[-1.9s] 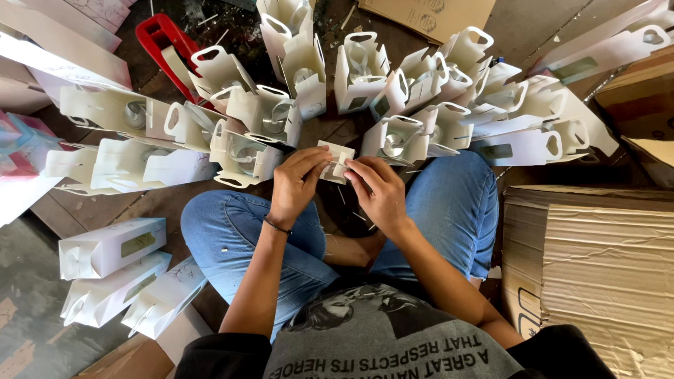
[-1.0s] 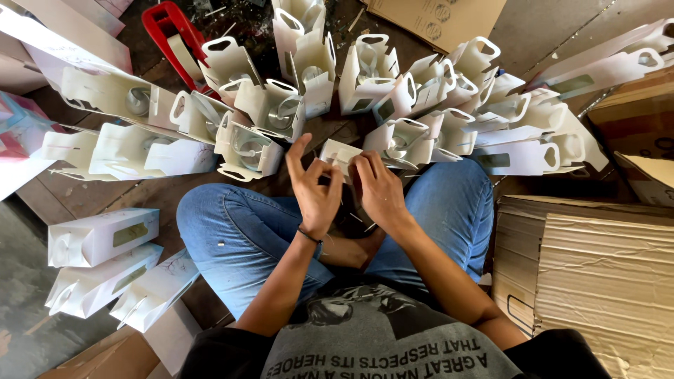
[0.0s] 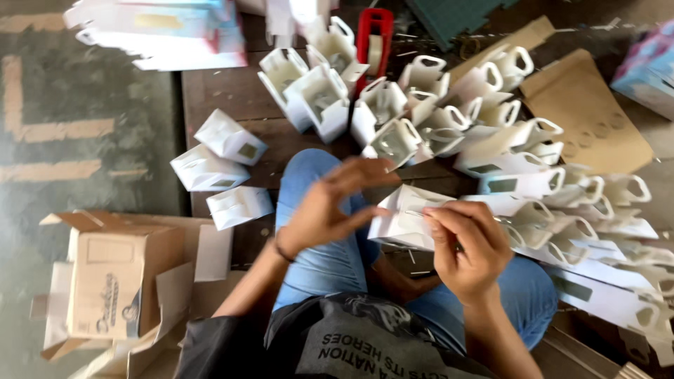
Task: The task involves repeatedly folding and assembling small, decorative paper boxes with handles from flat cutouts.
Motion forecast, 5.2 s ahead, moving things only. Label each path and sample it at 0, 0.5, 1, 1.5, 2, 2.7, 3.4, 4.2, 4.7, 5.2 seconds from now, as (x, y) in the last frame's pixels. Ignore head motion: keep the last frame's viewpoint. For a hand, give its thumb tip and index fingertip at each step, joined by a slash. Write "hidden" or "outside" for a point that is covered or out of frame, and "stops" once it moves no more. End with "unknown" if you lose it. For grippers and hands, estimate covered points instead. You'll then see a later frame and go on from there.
white gift box with handle and window: (409, 218) (256, 171) stops
white gift box with handle and window: (394, 143) (394, 143) (394, 143) (395, 149) (431, 215) (447, 218) (435, 221) (451, 231) (452, 227) (445, 230)
left hand: (384, 208)/(387, 182) (189, 205)/(161, 189) (169, 186)/(196, 185) (369, 148)/(369, 136) (419, 186)/(412, 158) (436, 207)/(423, 213) (433, 226)/(419, 235) (449, 244)/(462, 215) (451, 226)/(464, 213) (448, 242)/(452, 223)
right hand: (426, 210)/(424, 209) (244, 161)/(242, 164) (259, 172)/(251, 162) (409, 176)/(406, 163) (455, 241)/(455, 234) (467, 235)/(457, 239) (449, 232)/(448, 228) (468, 260)/(472, 245) (464, 243)/(468, 243) (467, 243)/(469, 245)

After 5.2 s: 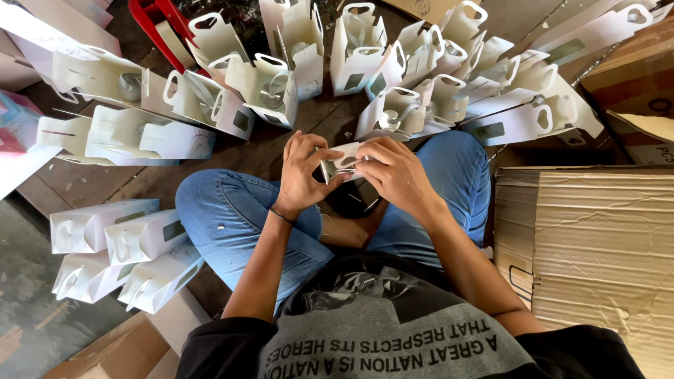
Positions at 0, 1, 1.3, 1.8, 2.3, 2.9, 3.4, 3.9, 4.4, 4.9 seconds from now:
left hand: (347, 174)/(338, 155) (342, 164)/(335, 155) (339, 160)/(334, 161) (319, 181)/(314, 156) (336, 160)/(339, 156) (332, 154)/(330, 159) (334, 159)/(328, 165) (337, 155)/(331, 161) (337, 158)/(334, 161) (341, 160)/(336, 166)
right hand: (356, 166)/(359, 166) (356, 153)/(357, 153) (356, 156)/(359, 154) (352, 155)/(357, 160) (359, 153)/(361, 156) (351, 166)/(354, 165) (359, 161)/(355, 142) (349, 159)/(350, 154) (347, 154)/(348, 150) (348, 154)/(355, 157)

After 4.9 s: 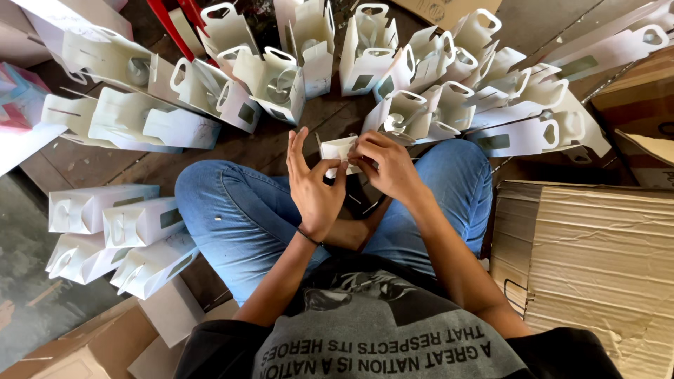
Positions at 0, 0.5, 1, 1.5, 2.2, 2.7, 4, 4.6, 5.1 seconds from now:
white gift box with handle and window: (339, 156) (338, 158) (342, 158) (342, 161) (322, 160) outside (63, 160) stops
white gift box with handle and window: (274, 85) (274, 85) (274, 85) (274, 85) (274, 85) (274, 85) (305, 173) (294, 165) (290, 155)
left hand: (342, 161)/(336, 167) (341, 161)/(336, 171) (337, 164)/(334, 174) (331, 163)/(331, 150) (303, 163)/(309, 161) outside (104, 185)/(115, 169) (271, 183)/(261, 149) (279, 180)/(279, 147)
right hand: (350, 156)/(356, 159) (351, 157)/(351, 159) (351, 155)/(360, 162) (356, 159)/(350, 151) (365, 217)/(362, 189) (344, 204)/(339, 183) (338, 191)/(323, 182) (338, 129)/(328, 130) (302, 177)/(289, 152)

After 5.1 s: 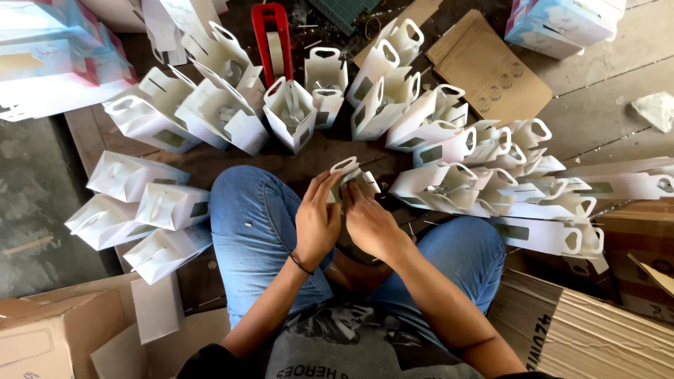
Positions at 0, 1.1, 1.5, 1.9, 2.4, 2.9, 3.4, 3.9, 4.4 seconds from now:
white gift box with handle and window: (350, 184) (358, 194) (358, 201) (358, 191) (355, 194) (354, 190) (350, 191) stops
left hand: (330, 203)/(343, 174) (327, 204)/(349, 177) (318, 206)/(325, 178) (336, 211)/(334, 169) (349, 205)/(351, 185) (350, 198)/(350, 165) (348, 193)/(340, 155) (350, 187)/(347, 188) (355, 198)/(351, 185)
right hand: (352, 207)/(345, 180) (364, 209)/(357, 195) (391, 187)/(380, 180) (385, 196)/(376, 167) (358, 202)/(360, 186) (364, 193)/(363, 184) (364, 178)/(364, 179) (366, 190)/(371, 186) (362, 193)/(371, 192)

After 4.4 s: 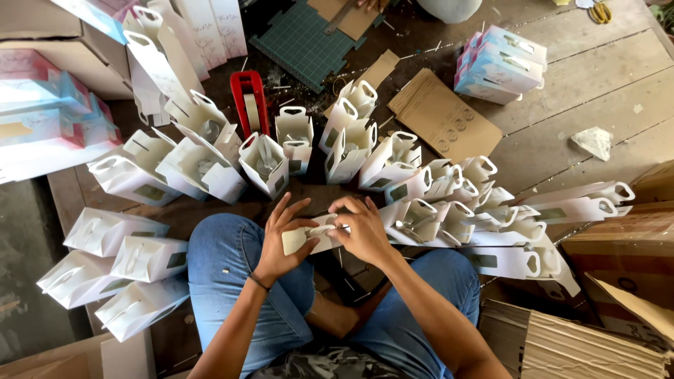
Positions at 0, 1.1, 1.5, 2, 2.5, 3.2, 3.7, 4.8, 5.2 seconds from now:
left hand: (321, 238)/(317, 226) (324, 247)/(316, 222) (324, 248)/(315, 218) (323, 249)/(316, 220) (323, 247)/(316, 214) (319, 236)/(312, 212) (320, 243)/(308, 223) (305, 237)/(306, 225) (316, 233)/(317, 222)
right hand: (329, 233)/(338, 232) (319, 229)/(330, 230) (320, 233)/(332, 230) (324, 233)/(329, 234) (322, 234)/(325, 231) (327, 221)/(327, 223) (336, 230)/(336, 221) (338, 230)/(337, 232) (340, 230)/(337, 233)

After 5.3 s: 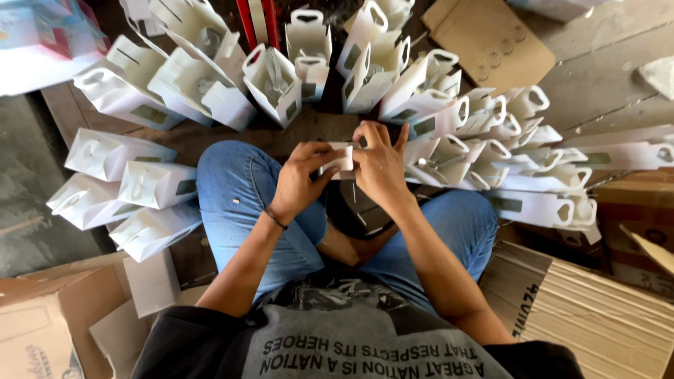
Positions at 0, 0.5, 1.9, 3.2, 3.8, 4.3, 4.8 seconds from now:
white gift box with handle and window: (338, 160) (343, 161) (341, 157) (333, 164) (67, 113) (57, 137) (96, 108)
left hand: (337, 164)/(339, 152) (333, 159)/(330, 155) (344, 163)/(335, 167) (324, 169)/(325, 155) outside/(7, 100) outside (12, 98)/(33, 87)
right hand: (361, 165)/(357, 167) (352, 160)/(353, 163) (354, 154)/(353, 158) (343, 162)/(340, 167) (356, 182)/(359, 168) (376, 174)/(371, 166) (366, 178)/(359, 172)

